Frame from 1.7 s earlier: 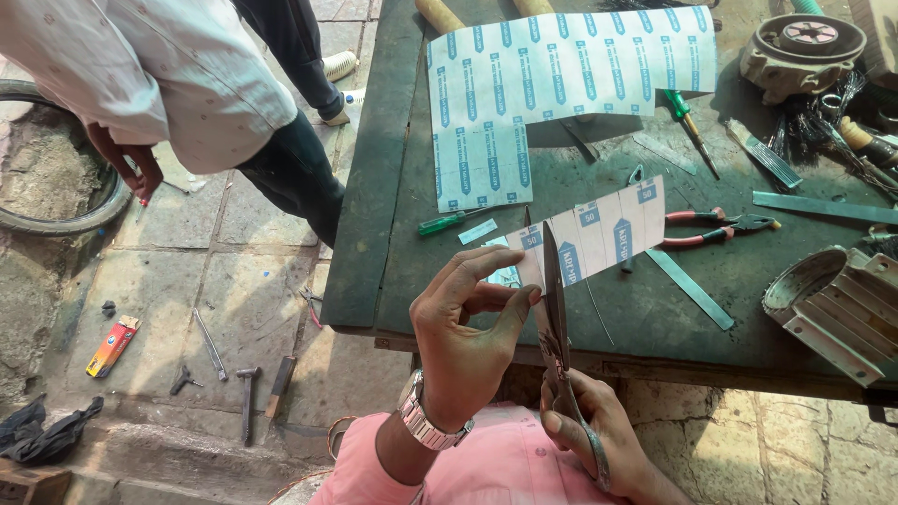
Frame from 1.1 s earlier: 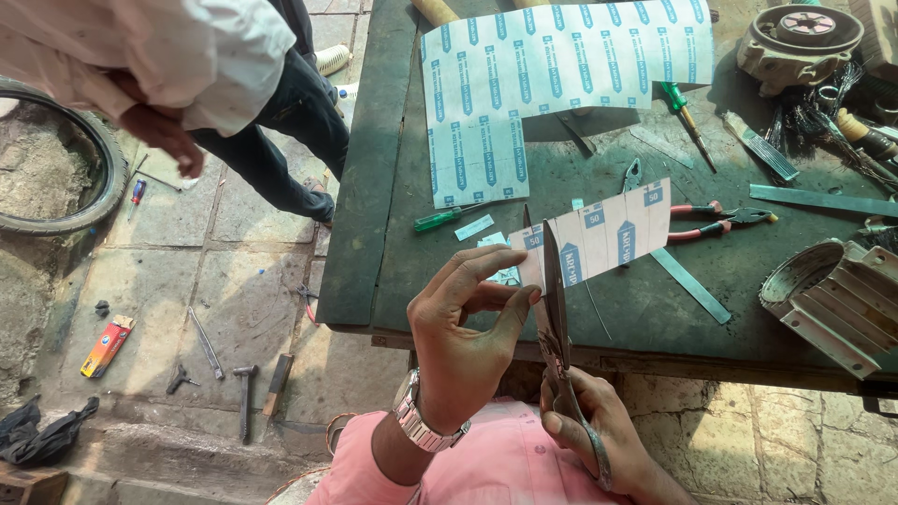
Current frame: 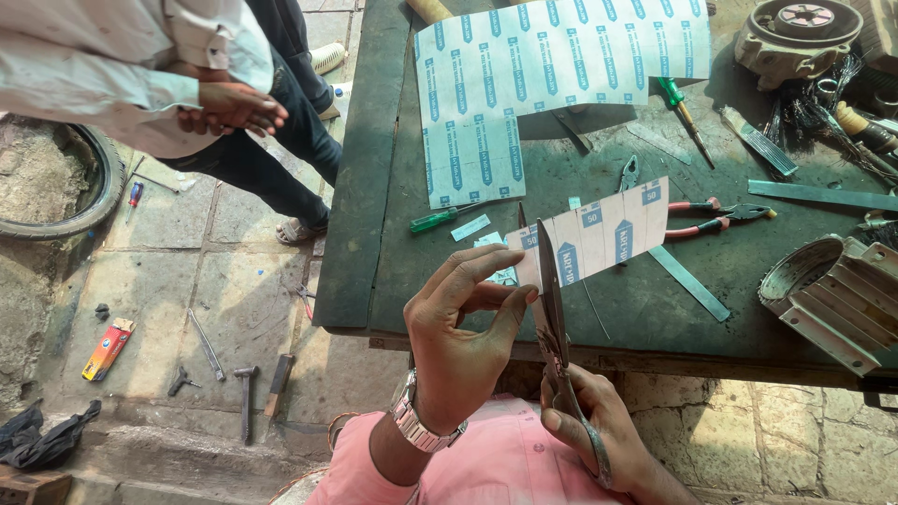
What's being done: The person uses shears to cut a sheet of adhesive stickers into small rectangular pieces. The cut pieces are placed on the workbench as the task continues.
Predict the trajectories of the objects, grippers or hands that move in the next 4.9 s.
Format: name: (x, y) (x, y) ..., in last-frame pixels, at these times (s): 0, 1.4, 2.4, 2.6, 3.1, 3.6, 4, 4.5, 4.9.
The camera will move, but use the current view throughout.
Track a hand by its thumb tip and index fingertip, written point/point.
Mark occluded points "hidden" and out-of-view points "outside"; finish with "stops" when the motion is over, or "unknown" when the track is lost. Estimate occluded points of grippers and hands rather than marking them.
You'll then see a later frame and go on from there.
white and blue sticker strip: (589, 234) (592, 234) (597, 238) (598, 240) (596, 241) (609, 261) (610, 263) (617, 269) (611, 264)
left hand: (530, 295)/(517, 255) (530, 297)/(519, 251) (534, 303)/(522, 253) (534, 303)/(522, 253) (533, 307)/(524, 253) (546, 322)/(539, 265) stops
right hand: (543, 416)/(549, 407) (542, 399)/(553, 406) (541, 398)/(552, 408) (539, 396)/(551, 409) (538, 398)/(554, 410) (540, 401)/(547, 398) (543, 396)/(549, 400) stops

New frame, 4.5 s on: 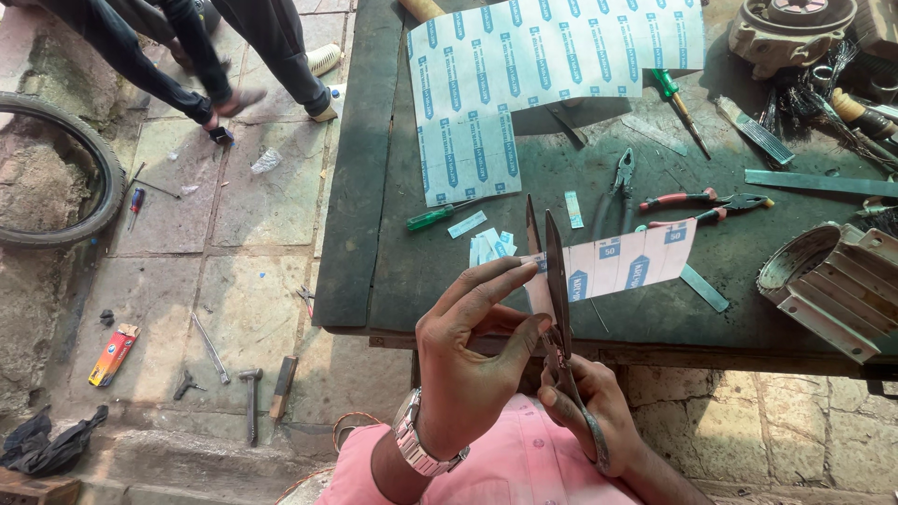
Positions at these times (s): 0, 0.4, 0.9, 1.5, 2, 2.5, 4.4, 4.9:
large metal shears: (557, 344) (557, 344) (556, 341) (558, 307) (628, 298) (618, 299) hidden (525, 344)
white and blue sticker strip: (609, 264) (603, 259) (600, 252) (570, 234) (570, 234) (575, 232) (238, 380) (242, 379)
small rectangular sticker piece: hidden hidden hidden (540, 255) (506, 246) hidden hidden hidden
left hand: (540, 322)/(532, 266) (545, 323)/(536, 264) (546, 323)/(536, 259) (540, 281)/(528, 230) (516, 270)/(507, 232) (528, 290)/(531, 256) (441, 279)/(429, 272) (449, 298)/(440, 282)
right hand: (540, 394)/(551, 396) (540, 391)/(551, 398) (538, 387)/(552, 399) (543, 350)/(549, 366) (608, 325)/(616, 351) (601, 333)/(607, 354) unknown

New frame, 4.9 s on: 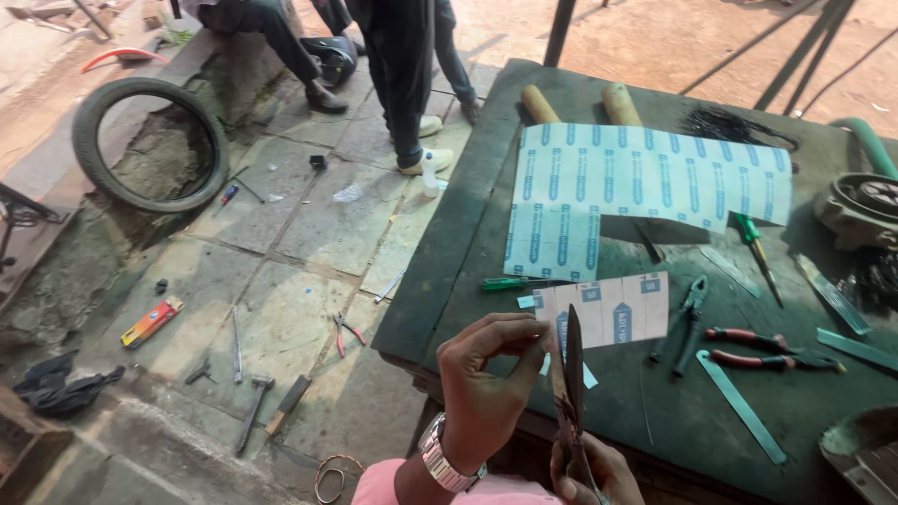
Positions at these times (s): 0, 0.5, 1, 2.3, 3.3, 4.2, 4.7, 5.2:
large metal shears: (568, 414) (584, 413) (582, 416) (581, 412) (582, 412) (582, 410) (592, 411) (591, 412)
white and blue sticker strip: (602, 313) (649, 309) (641, 313) (644, 317) (644, 317) (642, 316) (655, 336) (653, 337)
left hand: (546, 340)/(545, 322) (577, 349)/(574, 327) (575, 351)/(572, 331) (575, 353)/(577, 313) (579, 354)/(580, 309) (582, 358)/(582, 308) (595, 373)/(598, 324) (597, 376)/(598, 325)
right hand: (558, 469)/(560, 459) (567, 475)/(566, 461) (567, 481)/(565, 463) (567, 466)/(573, 470) (563, 458)/(569, 472) (563, 458)/(571, 473) (572, 455)/(571, 464) (572, 455)/(574, 470)

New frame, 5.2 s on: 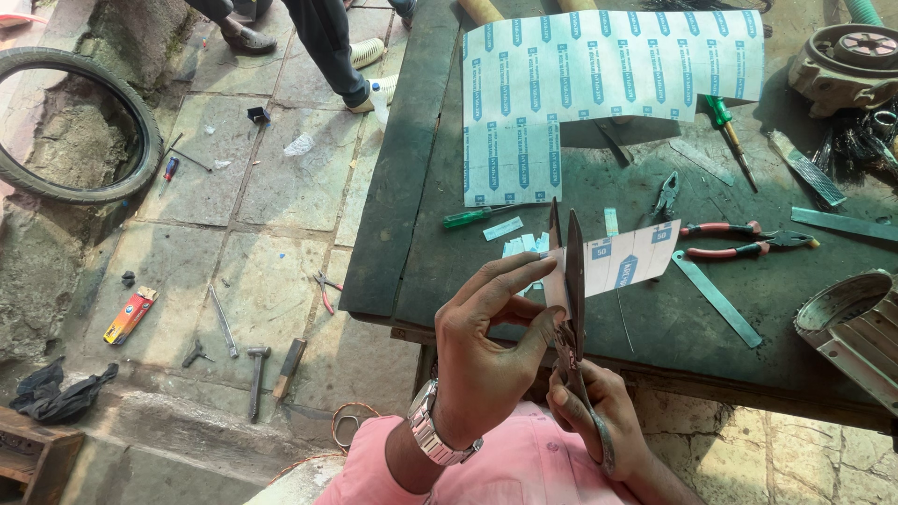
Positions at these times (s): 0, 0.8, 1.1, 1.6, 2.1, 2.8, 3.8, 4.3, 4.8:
large metal shears: (568, 344) (569, 345) (575, 346) (575, 348) (576, 348) (634, 332) (654, 364) (645, 365) (645, 365)
white and blue sticker strip: (613, 261) (614, 259) (619, 272) (619, 273) (615, 265) (601, 300) (610, 296) (615, 299) (590, 236)
left hand: (557, 313)/(551, 259) (560, 318)/(554, 262) (568, 327)/(564, 271) (568, 328)/(567, 273) (571, 328)/(569, 273) (523, 264)/(509, 211) (595, 327)/(596, 281) (590, 312)/(621, 278) (581, 261)/(572, 233)
right hand: (552, 390)/(558, 402) (552, 393)/(558, 401) (556, 391)/(560, 396) (556, 387)/(561, 397) (555, 387)/(559, 398) (614, 361)/(618, 386) (633, 387)/(638, 412) (625, 389)/(627, 410) (631, 409)/(626, 418)

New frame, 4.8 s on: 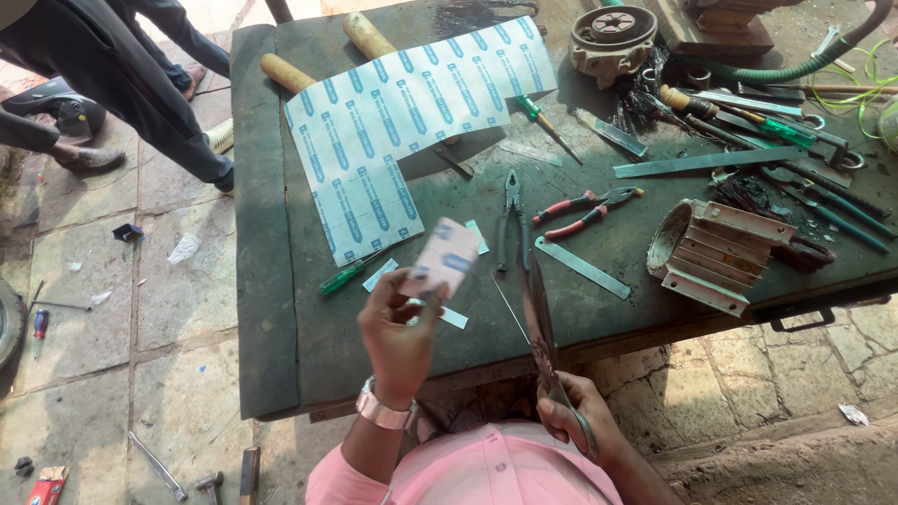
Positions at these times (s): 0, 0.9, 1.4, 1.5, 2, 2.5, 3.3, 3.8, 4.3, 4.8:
large metal shears: (544, 353) (471, 364) stops
white and blue sticker strip: (442, 262) (435, 284) (436, 291) stops
left hand: (442, 288)/(424, 266) (408, 320)/(393, 302) (409, 329)/(391, 309) (410, 328)/(393, 309) (409, 329)/(395, 312) (411, 329)/(398, 315) (419, 339)/(399, 308) stops
right hand: (542, 401)/(548, 408) (474, 436)/(482, 413) (471, 439)/(477, 415) (472, 440)/(477, 415) (475, 441)/(482, 420) (474, 438)/(481, 419) (481, 439)/(481, 421) stops

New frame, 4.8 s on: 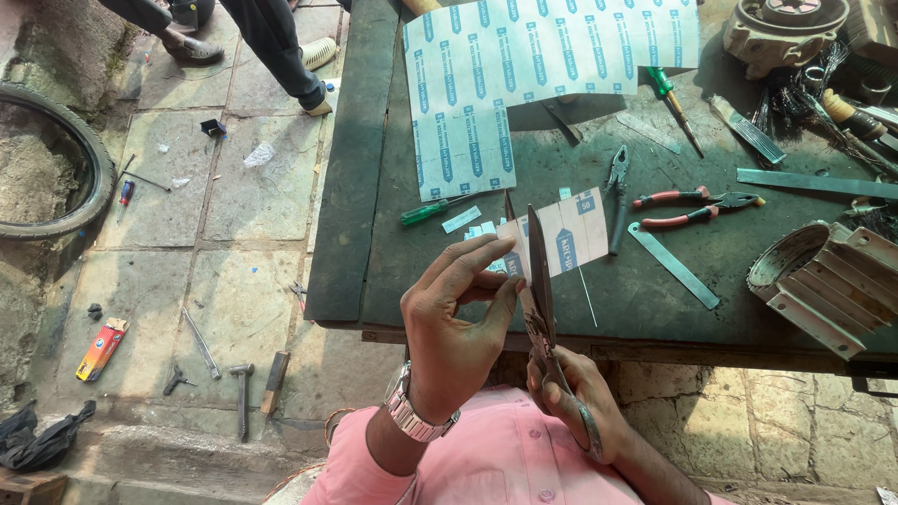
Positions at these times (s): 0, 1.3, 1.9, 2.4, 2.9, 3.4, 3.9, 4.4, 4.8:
white and blue sticker strip: (554, 237) (557, 240) (558, 244) (570, 254) (571, 257) (566, 259) (581, 268) stops
left hand: (516, 281)/(508, 241) (516, 286)/(510, 243) (518, 289)/(512, 242) (527, 301)/(521, 253) (526, 303)/(520, 255) (526, 308)/(519, 257) (541, 319)/(532, 265) stops
right hand: (547, 391)/(539, 385) (530, 382)/(540, 387) (527, 381)/(540, 388) (533, 383)/(539, 384) (530, 383)/(539, 386) (526, 382)/(535, 388) (537, 386)/(534, 380) (538, 378)/(539, 381) (537, 375)/(541, 380)

